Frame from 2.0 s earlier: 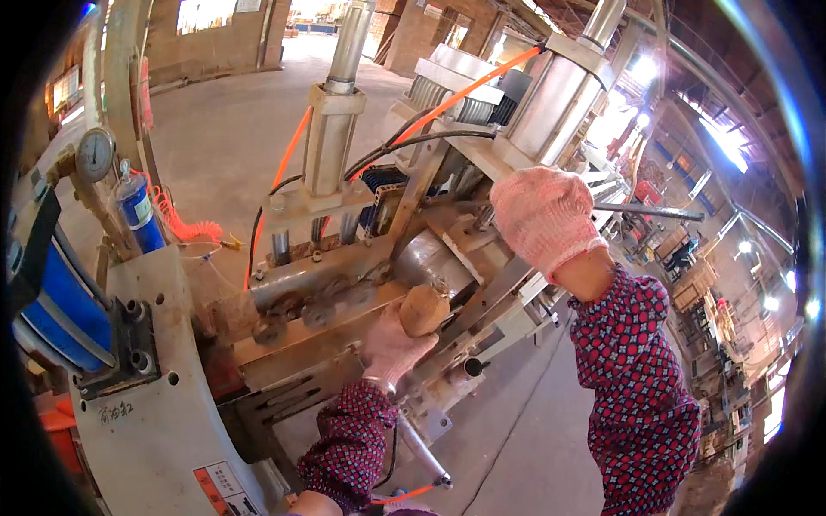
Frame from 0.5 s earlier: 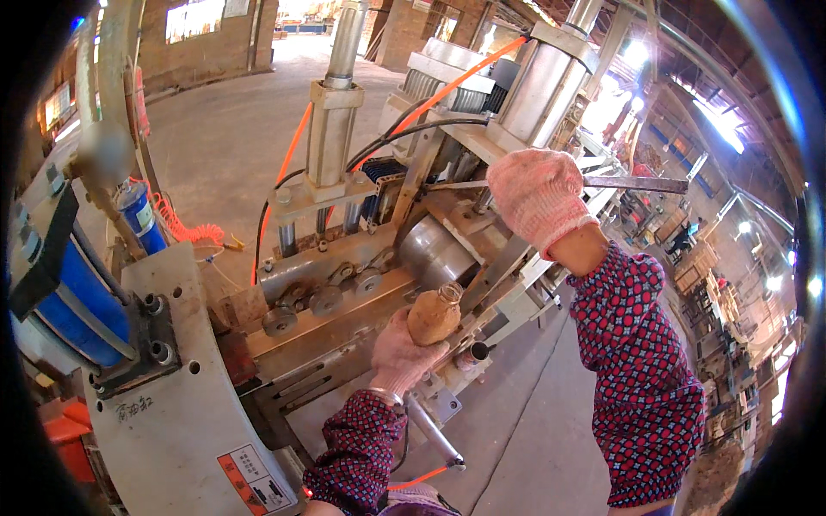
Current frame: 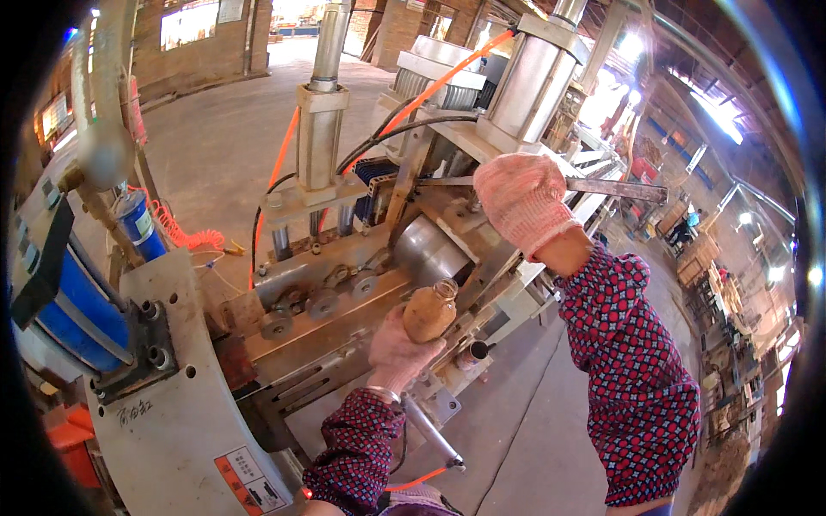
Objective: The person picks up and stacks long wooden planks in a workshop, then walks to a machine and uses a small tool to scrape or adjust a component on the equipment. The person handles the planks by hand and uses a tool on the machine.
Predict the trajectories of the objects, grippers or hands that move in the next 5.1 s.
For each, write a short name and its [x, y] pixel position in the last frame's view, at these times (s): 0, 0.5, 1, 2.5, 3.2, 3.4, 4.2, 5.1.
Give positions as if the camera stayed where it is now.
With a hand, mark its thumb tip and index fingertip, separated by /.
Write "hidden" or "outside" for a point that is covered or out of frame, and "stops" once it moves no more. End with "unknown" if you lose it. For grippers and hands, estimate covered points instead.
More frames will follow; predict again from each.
small bottle of amber oil: [430, 312] [436, 314] [435, 315] [415, 310] [453, 375] [478, 393] [436, 309] [440, 304]
long flat metal strip: [574, 184] [587, 191] [589, 193] [596, 357] [601, 398] [657, 400] [589, 337] [544, 153]
left hand: [444, 342]/[410, 307] [455, 341]/[426, 306] [451, 340]/[425, 309] [429, 336]/[405, 304] [450, 388]/[447, 351] [467, 406]/[469, 371] [430, 325]/[414, 286] [449, 330]/[426, 305]
right hand: [502, 194]/[502, 194] [514, 195]/[514, 192] [517, 196]/[517, 179] [627, 372]/[627, 360] [620, 411]/[623, 408] [617, 405]/[616, 407] [615, 344]/[612, 340] [478, 161]/[482, 157]

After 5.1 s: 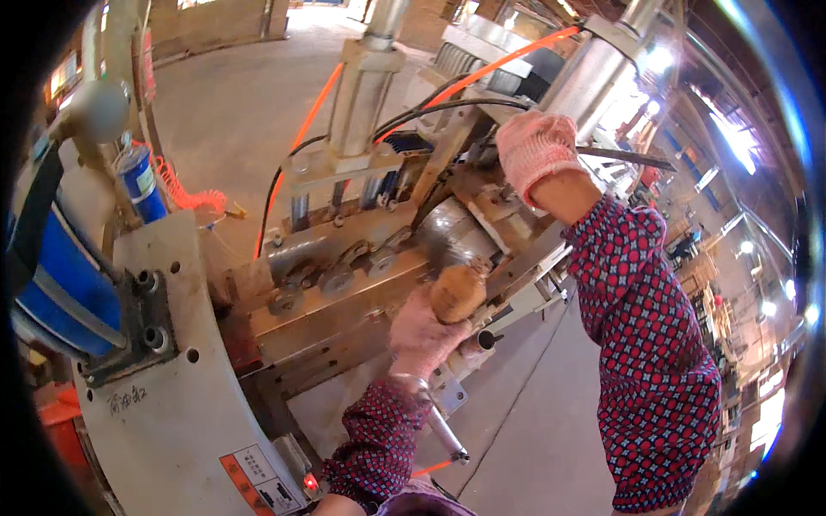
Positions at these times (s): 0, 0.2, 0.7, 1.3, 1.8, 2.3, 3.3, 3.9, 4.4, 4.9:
small bottle of amber oil: [458, 292] [474, 319] [472, 326] [480, 336] [475, 335] [476, 336] [475, 338] [478, 341] stops
long flat metal strip: [587, 151] [575, 138] [580, 131] [585, 133] [580, 130] [582, 127] [584, 131] [587, 129] [575, 132] [578, 133]
left hand: [466, 320]/[442, 290] [479, 346]/[449, 310] [472, 350]/[449, 315] [472, 358]/[459, 327] [471, 358]/[455, 325] [471, 358]/[456, 324] [470, 362]/[454, 326] [471, 365]/[458, 330] stops

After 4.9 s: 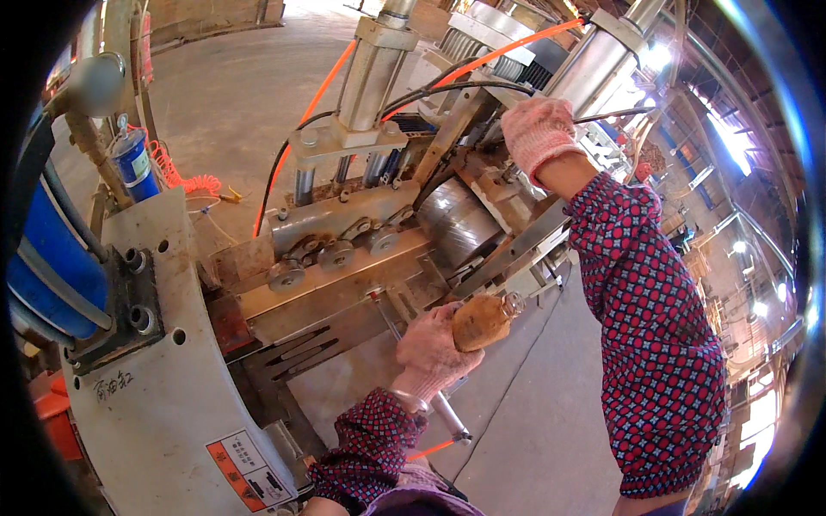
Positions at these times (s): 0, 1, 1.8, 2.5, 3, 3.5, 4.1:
small bottle of amber oil: [485, 321] [480, 320] [450, 293] [431, 297] [470, 347] [428, 286] [440, 247]
long flat metal strip: [585, 120] [582, 118] [602, 238] [597, 350] [541, 354] [596, 317] hidden
left hand: [477, 345]/[466, 310] [472, 346]/[459, 307] [461, 324]/[429, 285] [435, 319]/[416, 280] [455, 357]/[459, 322] [428, 305]/[410, 264] [456, 279]/[427, 248]
right hand: [523, 127]/[524, 124] [523, 124]/[526, 121] [591, 187]/[598, 188] [635, 375]/[638, 366] [560, 363]/[566, 359] [616, 329]/[620, 321] [628, 229]/[625, 210]

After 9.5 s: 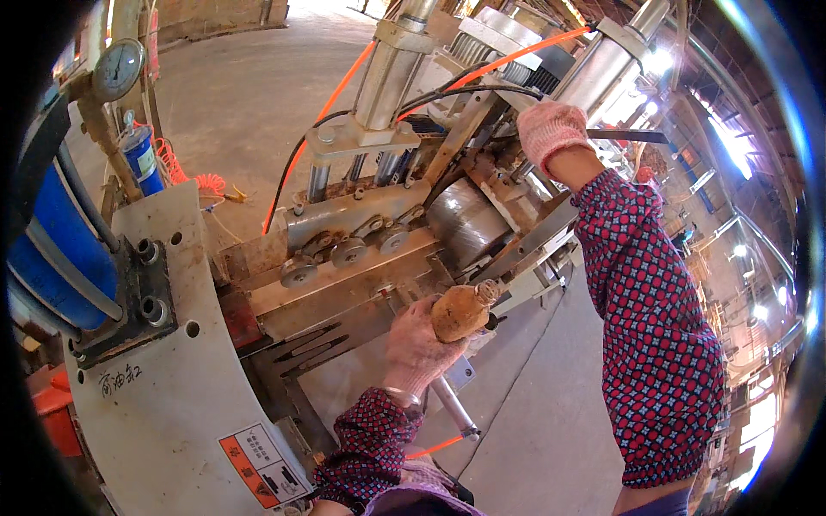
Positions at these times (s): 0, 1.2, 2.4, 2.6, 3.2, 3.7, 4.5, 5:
small bottle of amber oil: [463, 311] [509, 356] [529, 287] [538, 294] [540, 317] [532, 321] [546, 323] [538, 326]
long flat metal strip: [598, 134] [623, 380] [641, 277] [636, 276] [653, 256] [653, 237] [654, 240] [654, 245]
left hand: [471, 329]/[451, 301] [498, 364]/[508, 330] [540, 314]/[518, 281] [549, 317]/[531, 287] [543, 342]/[530, 310] [533, 345]/[518, 315] [545, 342]/[537, 313] [536, 345]/[525, 318]
right hand: [536, 127]/[538, 126] [640, 385]/[641, 385] [661, 295]/[655, 296] [653, 290]/[651, 295] [671, 267]/[673, 265] [678, 244]/[679, 242] [675, 245]/[679, 244] [675, 252]/[679, 250]

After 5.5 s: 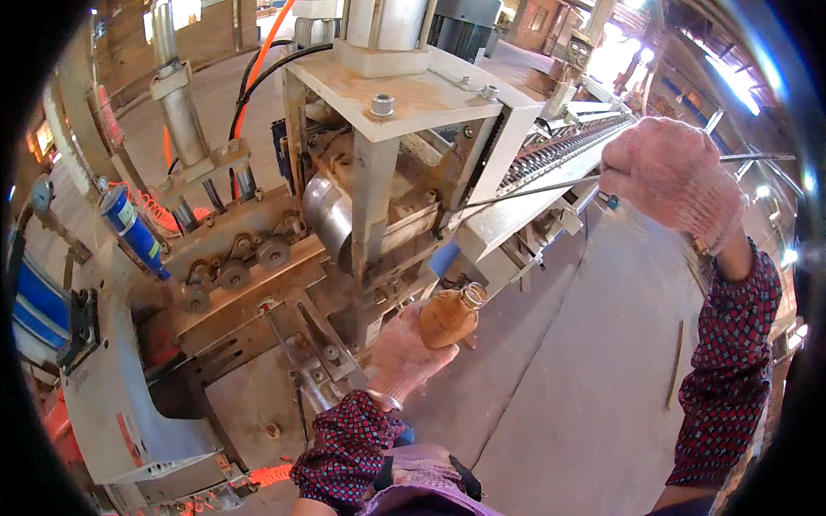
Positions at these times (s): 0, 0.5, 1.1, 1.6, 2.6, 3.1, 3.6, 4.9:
small bottle of amber oil: [450, 316] [473, 319] [456, 311] [459, 315] [438, 313] [449, 309] [429, 297] [458, 318]
long flat metal strip: [583, 181] [611, 188] [578, 171] [577, 172] [541, 160] [577, 173] [614, 195] [532, 287]
left hand: [456, 347]/[431, 306] [483, 353]/[454, 308] [460, 342]/[442, 302] [460, 345]/[443, 304] [443, 340]/[421, 304] [467, 341]/[436, 298] [449, 324]/[419, 284] [450, 332]/[434, 303]
right hand: [620, 177]/[630, 169] [640, 179]/[653, 174] [622, 168]/[618, 151] [641, 177]/[618, 131] [591, 139]/[568, 116] [622, 154]/[611, 136] [681, 205]/[679, 198] [550, 279]/[554, 273]

